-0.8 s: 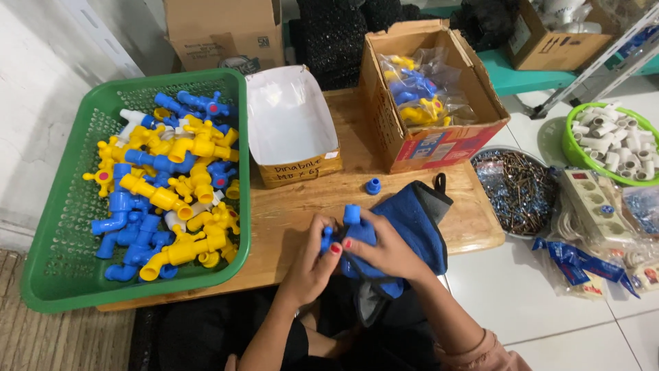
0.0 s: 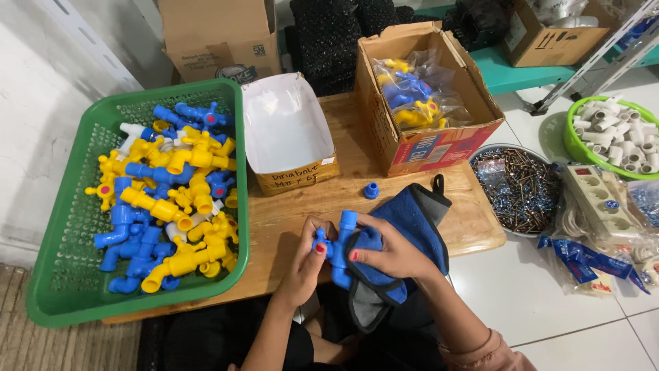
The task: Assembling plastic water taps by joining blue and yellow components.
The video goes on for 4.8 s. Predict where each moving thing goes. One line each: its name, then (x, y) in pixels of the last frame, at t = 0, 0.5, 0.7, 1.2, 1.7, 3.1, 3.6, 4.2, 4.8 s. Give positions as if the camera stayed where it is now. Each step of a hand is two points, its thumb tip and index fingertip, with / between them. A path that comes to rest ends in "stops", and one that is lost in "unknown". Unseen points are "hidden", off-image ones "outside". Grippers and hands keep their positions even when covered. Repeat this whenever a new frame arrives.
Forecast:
blue plastic water tap: (339, 247) (341, 235) (338, 233) (355, 229) (355, 230) (340, 228) (336, 227) (320, 218) (335, 228)
left hand: (321, 243)/(328, 241) (339, 233)/(339, 229) (331, 221)/(318, 211) (363, 278)/(341, 205) (371, 269)/(343, 206) (318, 239)/(338, 208) (306, 234)/(335, 211) (280, 215)/(341, 218) (302, 229)/(336, 217)
right hand: (352, 255)/(339, 222) (346, 242)/(345, 210) (337, 257)/(338, 209) (358, 227)/(362, 203) (353, 229)/(360, 198) (344, 245)/(354, 197) (347, 229)/(347, 193) (376, 237)/(380, 225) (350, 242)/(365, 229)

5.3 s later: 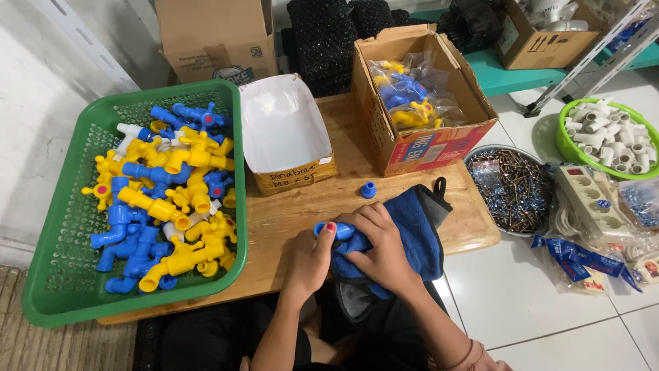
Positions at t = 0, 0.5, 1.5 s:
left hand: (332, 222)/(330, 252) (339, 220)/(330, 255) (331, 246)/(340, 211)
right hand: (336, 247)/(334, 222) (334, 249)/(341, 226) (356, 229)/(352, 213)

